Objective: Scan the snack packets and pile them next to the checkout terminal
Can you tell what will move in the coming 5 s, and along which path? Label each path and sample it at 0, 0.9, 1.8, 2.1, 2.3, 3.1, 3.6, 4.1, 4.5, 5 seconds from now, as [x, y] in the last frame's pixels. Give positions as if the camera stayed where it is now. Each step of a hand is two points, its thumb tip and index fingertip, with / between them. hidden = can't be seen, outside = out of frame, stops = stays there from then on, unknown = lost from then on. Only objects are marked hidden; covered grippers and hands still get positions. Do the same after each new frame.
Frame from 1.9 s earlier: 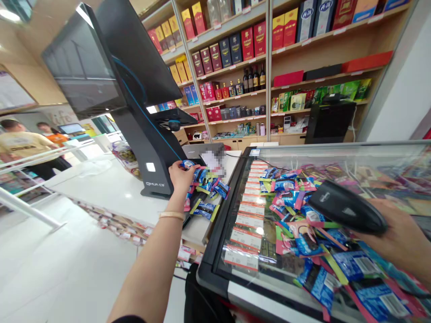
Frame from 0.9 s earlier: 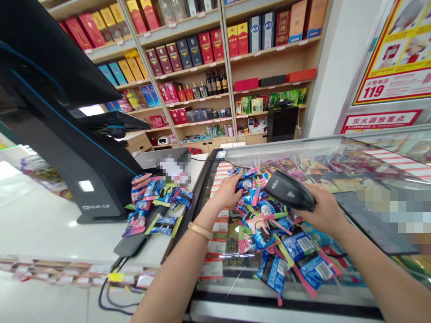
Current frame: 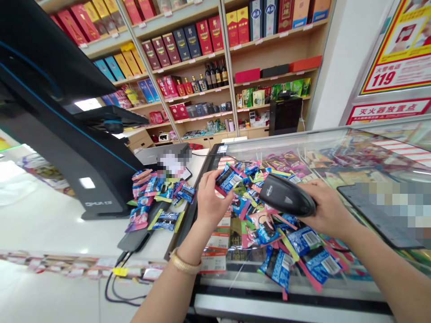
black handheld barcode scanner: [287, 196] [294, 195] [298, 189] [295, 190] [296, 189] [287, 209] [284, 211] [296, 196] [300, 190] [308, 178]
blue snack packet with pink ends: [228, 180] [210, 176] [192, 192] [192, 192] [192, 192] [192, 192] [192, 192] hidden hidden hidden
blue snack packet with pink ends: [240, 206] [240, 206] [237, 210] [238, 211] [234, 207] [230, 186] [230, 187] [208, 175] [192, 181] [188, 188]
left hand: [226, 188]/[224, 172] [212, 186]/[205, 171] [226, 214]/[236, 197] [227, 218]/[240, 204] [228, 216]/[235, 203] [227, 184]/[233, 189] [226, 182]/[234, 192] [211, 180]/[208, 170] [190, 185]/[187, 176] [232, 192]/[232, 186]
right hand: [290, 207]/[285, 195] [293, 207]/[290, 194] [299, 200]/[298, 193] [296, 201]/[293, 194] [297, 201]/[294, 192] [292, 215]/[282, 205] [289, 218]/[280, 208] [296, 207]/[290, 195] [300, 203]/[300, 193] [305, 190]/[309, 189]

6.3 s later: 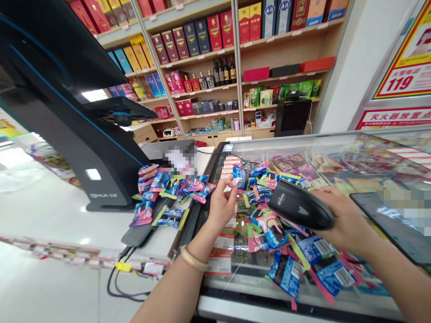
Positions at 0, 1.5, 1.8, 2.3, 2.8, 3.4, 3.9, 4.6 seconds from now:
black handheld barcode scanner: [300, 205] [310, 199] [316, 191] [313, 188] [308, 187] [310, 191] [304, 198] [311, 197]
blue snack packet with green ends: [239, 178] [182, 181] hidden hidden hidden hidden hidden hidden
blue snack packet with green ends: hidden hidden hidden [243, 169] [237, 168] [241, 171] [244, 177] [224, 170]
left hand: [241, 188]/[232, 191] [190, 179]/[187, 179] [190, 180]/[186, 172] [238, 174]/[231, 166] [240, 173]/[233, 172] [241, 181]/[238, 172] [242, 185]/[241, 175] [224, 177]/[219, 168]
right hand: [301, 216]/[297, 205] [309, 210]/[309, 202] [315, 203]/[314, 194] [314, 199]/[312, 192] [310, 200]/[306, 191] [310, 204]/[308, 198] [303, 212]/[300, 200] [309, 208]/[306, 200]

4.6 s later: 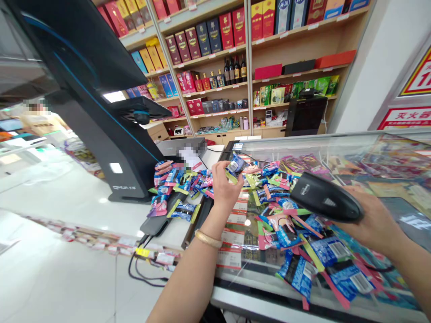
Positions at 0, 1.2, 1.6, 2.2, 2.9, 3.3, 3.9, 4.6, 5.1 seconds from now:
black handheld barcode scanner: [325, 197] [331, 183] [330, 184] [321, 195] [316, 196] [324, 195] [332, 186] [328, 186] [326, 186]
blue snack packet with green ends: hidden [263, 172] [259, 173] [260, 170] [265, 173] [209, 159] [206, 178] stops
left hand: [235, 174]/[231, 165] [254, 188]/[259, 174] [249, 182]/[255, 178] [256, 178]/[257, 189] [257, 180]/[262, 190] [204, 164]/[207, 160] [197, 175]/[197, 168] [260, 190]/[254, 182] [244, 186]/[249, 179]
right hand: [323, 209]/[320, 201] [329, 196]/[330, 189] [330, 197]/[329, 190] [321, 209]/[316, 197] [318, 211]/[314, 198] [325, 208]/[322, 197] [332, 197]/[335, 194] [328, 198]/[329, 192] [328, 199]/[326, 193]

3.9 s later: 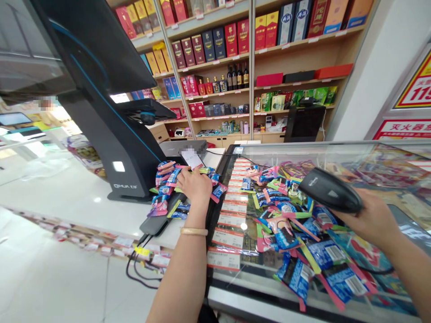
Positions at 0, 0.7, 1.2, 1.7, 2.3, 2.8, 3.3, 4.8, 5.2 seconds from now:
black handheld barcode scanner: [329, 191] [326, 191] [324, 191] [318, 202] [315, 204] [325, 201] [332, 192] [324, 199] [318, 201]
blue snack packet with green ends: [248, 184] [248, 184] [243, 178] [265, 183] [265, 183] [206, 167] hidden hidden hidden
blue snack packet with green ends: hidden hidden hidden hidden hidden [262, 200] [262, 200] [257, 179] [259, 179]
left hand: [199, 176]/[199, 169] [260, 193]/[254, 186] [245, 188]/[250, 182] [262, 194]/[258, 177] [260, 192]/[261, 176] [208, 172]/[203, 163] [211, 172]/[203, 161] [252, 189]/[252, 178] [252, 190]/[253, 179]
right hand: [329, 202]/[333, 200] [325, 202]/[327, 197] [326, 204]/[324, 198] [317, 216]/[316, 205] [316, 217]/[312, 207] [324, 215]/[322, 205] [330, 204]/[334, 202] [321, 214]/[319, 200] [316, 217]/[312, 202]

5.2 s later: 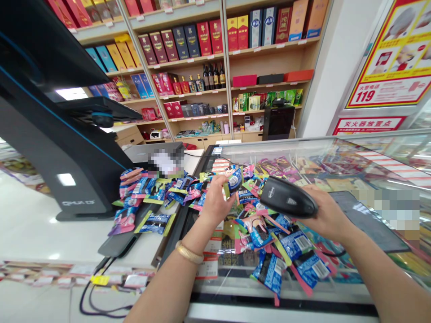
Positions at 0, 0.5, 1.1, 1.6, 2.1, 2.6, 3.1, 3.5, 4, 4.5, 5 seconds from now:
black handheld barcode scanner: [288, 197] [293, 198] [300, 189] [305, 178] [302, 180] [300, 188] [284, 205] [283, 205] [291, 200] [294, 198] [296, 189]
blue snack packet with green ends: [234, 181] [231, 179] [172, 177] [176, 183] [176, 183] [176, 183] [176, 183] [176, 183] hidden hidden hidden
blue snack packet with pink ends: hidden hidden hidden [244, 198] [259, 206] [239, 187] [234, 186] [235, 187] [206, 172] [152, 174] hidden
left hand: [229, 192]/[228, 182] [229, 191]/[224, 179] [179, 186]/[164, 174] [225, 186]/[224, 172] [266, 215]/[261, 196] [239, 199]/[238, 179] [235, 198]/[236, 177] [235, 198]/[236, 180] [212, 180]/[203, 163] [173, 179]/[161, 167] [217, 183]/[218, 172]
right hand: [287, 212]/[282, 198] [291, 211]/[288, 200] [298, 201]/[301, 198] [302, 191]/[305, 190] [299, 192]/[302, 188] [299, 200]/[298, 193] [289, 215]/[281, 206] [288, 215]/[279, 207] [293, 213]/[290, 202] [295, 212]/[296, 203] [298, 199]/[295, 188]

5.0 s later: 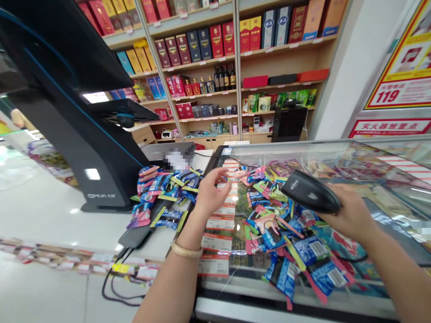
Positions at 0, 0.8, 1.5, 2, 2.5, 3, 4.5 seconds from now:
black handheld barcode scanner: [310, 192] [305, 192] [305, 196] [292, 216] [291, 217] [299, 209] [300, 200]
blue snack packet with pale pink ends: [271, 232] [268, 227] [233, 183] [237, 190] [242, 194] [206, 171] [182, 204]
left hand: [229, 182]/[229, 172] [276, 243]/[281, 216] [225, 174]/[245, 174] [227, 175]/[251, 189] [235, 176]/[251, 197] [214, 169]/[204, 160] [254, 205]/[250, 199]
right hand: [312, 202]/[309, 190] [307, 204]/[303, 190] [306, 208]/[302, 197] [301, 223]/[292, 212] [300, 224]/[293, 216] [303, 218]/[296, 208] [302, 212]/[298, 200]

